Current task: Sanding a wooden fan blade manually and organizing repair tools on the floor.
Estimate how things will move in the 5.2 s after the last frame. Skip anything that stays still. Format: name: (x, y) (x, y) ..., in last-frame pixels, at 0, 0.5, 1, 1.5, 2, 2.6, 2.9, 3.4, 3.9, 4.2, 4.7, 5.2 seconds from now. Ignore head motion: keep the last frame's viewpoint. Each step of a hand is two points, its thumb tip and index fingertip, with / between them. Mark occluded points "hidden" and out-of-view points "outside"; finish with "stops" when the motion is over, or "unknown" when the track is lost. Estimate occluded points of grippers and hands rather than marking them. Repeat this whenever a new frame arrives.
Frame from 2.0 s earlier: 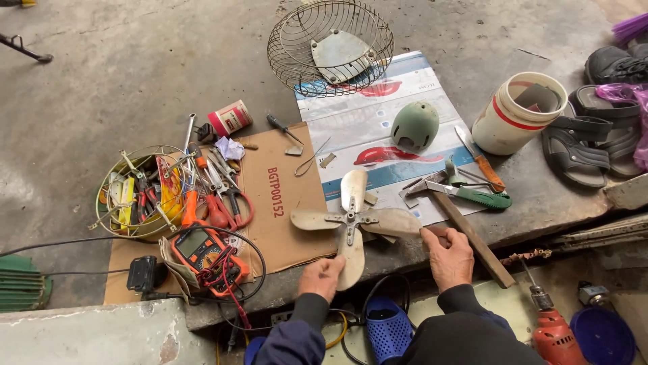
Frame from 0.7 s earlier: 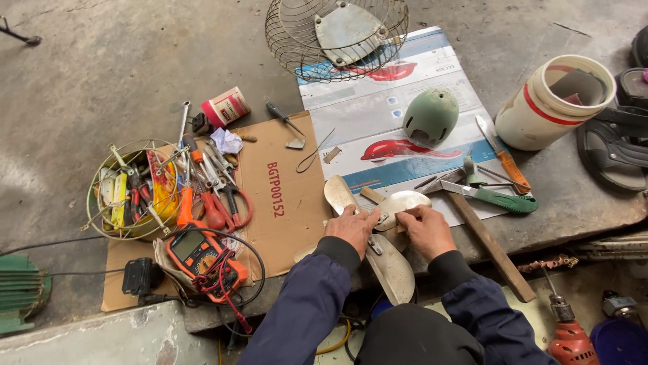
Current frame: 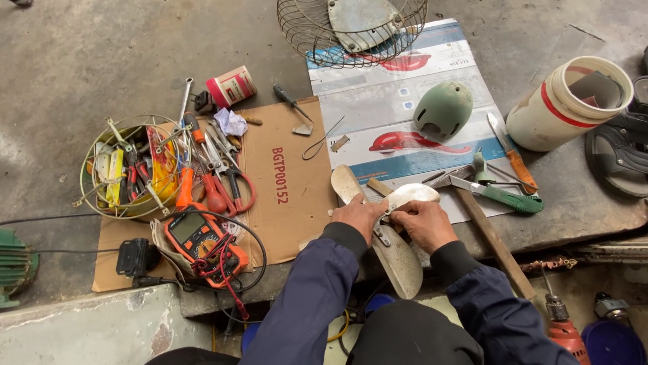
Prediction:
small piece of sandpaper: (396, 223) (410, 214) (408, 214) (418, 211) (402, 219) (398, 220) (397, 219) (396, 219) (395, 221) (403, 220) stops
right hand: (393, 219)/(395, 221) (406, 212)/(413, 211) (403, 213)/(406, 212) (416, 208)/(421, 206) (403, 216)/(408, 213) (399, 220)/(404, 217) (393, 222)/(398, 219) (392, 218)/(399, 216) (395, 220)/(400, 220) (402, 215)/(406, 219) (398, 215)/(401, 217) (398, 218)/(401, 220)

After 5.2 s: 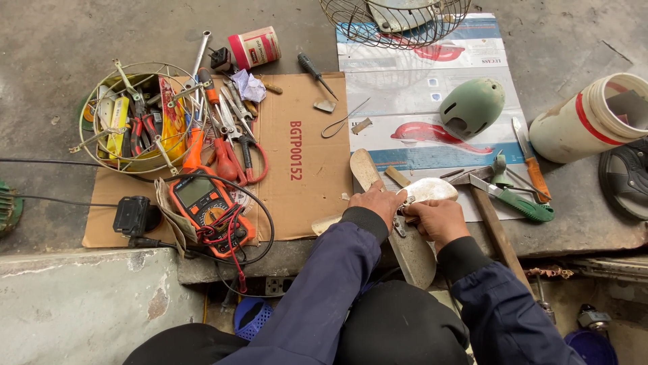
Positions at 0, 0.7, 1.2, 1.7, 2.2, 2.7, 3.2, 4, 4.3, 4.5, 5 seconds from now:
four-blade fan propeller: (392, 214) (377, 237) (326, 248) (363, 239) stops
brown wooden block: hidden (408, 232) (400, 230) (377, 196) stops
small piece of sandpaper: (410, 216) (409, 225) (405, 258) (417, 218) (394, 220) (418, 201) (404, 212) (418, 206) stops
left hand: (379, 213)/(405, 189) (372, 243)/(389, 213) (322, 269)/(329, 224) (358, 254)/(371, 215) (363, 254)/(374, 217) (363, 256)/(375, 219) (361, 257)/(374, 219) (361, 269)/(376, 220) stops
right hand: (409, 211)/(411, 213) (410, 216)/(414, 224) (408, 248)/(407, 255) (415, 211)/(412, 211) (393, 209)/(397, 218) (416, 192)/(416, 200) (407, 198)/(409, 208) (423, 195)/(423, 203) stops

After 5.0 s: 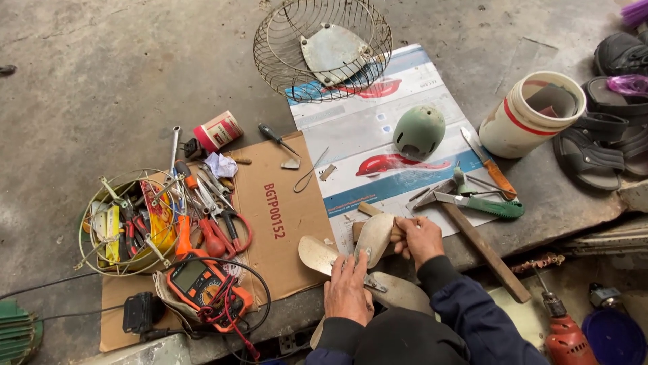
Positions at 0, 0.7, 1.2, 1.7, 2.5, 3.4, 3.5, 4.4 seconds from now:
small piece of sandpaper: (398, 229) (397, 231) (396, 232) (401, 217) (396, 210) hidden hidden hidden
left hand: (360, 304)/(361, 254) (360, 302)/(362, 253) (359, 301)/(362, 253) (358, 301)/(362, 255) (357, 300)/(361, 255) (362, 293)/(360, 253) stops
right hand: (399, 219)/(399, 226) (401, 217)/(399, 227) (400, 218)/(398, 226) (397, 212)/(399, 215) (385, 209)/(392, 214) (397, 241)/(376, 229) (396, 250)/(374, 237) (391, 241)/(370, 238)

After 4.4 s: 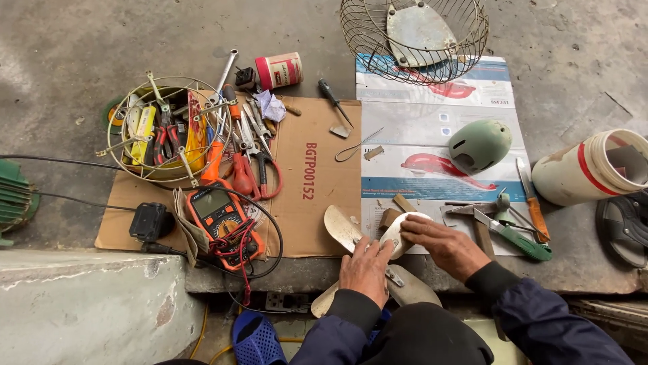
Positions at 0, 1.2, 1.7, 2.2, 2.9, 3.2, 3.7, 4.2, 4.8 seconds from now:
right hand: (424, 243)/(405, 233) (420, 243)/(389, 234) (427, 245)/(397, 236) (421, 241)/(399, 224) (417, 237)/(398, 216) (436, 245)/(427, 222) (432, 248)/(423, 225) (437, 235)/(426, 218) (434, 236)/(423, 215)

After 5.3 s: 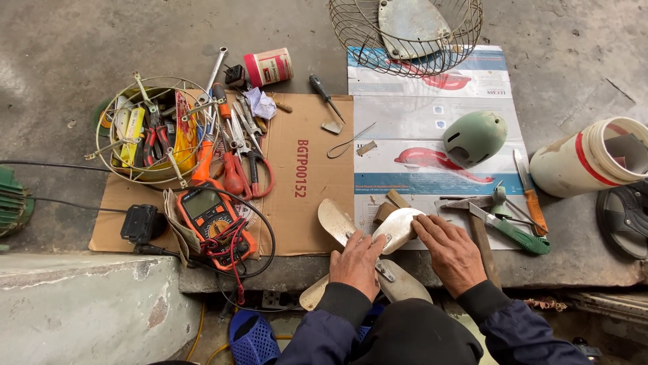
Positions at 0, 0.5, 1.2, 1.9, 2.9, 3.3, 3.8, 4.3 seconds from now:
four-blade fan propeller: (369, 259) (367, 260) (366, 261) (364, 270) (393, 194) (370, 271) (365, 324) (364, 331)
small piece of sandpaper: hidden hidden (456, 249) (462, 249) (540, 243) (448, 260) (407, 274) (386, 296)
left hand: (366, 272)/(380, 238) (363, 274)/(380, 238) (359, 275)/(377, 241) (354, 286)/(367, 243) (378, 212)/(397, 173) (358, 289)/(377, 246) (359, 358)/(354, 318) (359, 351)/(359, 310)
right hand: (430, 241)/(416, 218) (431, 237)/(417, 215) (477, 252)/(471, 236) (467, 248)/(462, 240) (551, 219)/(538, 231) (450, 249)/(444, 247) (409, 267)/(401, 264) (386, 292)/(383, 291)

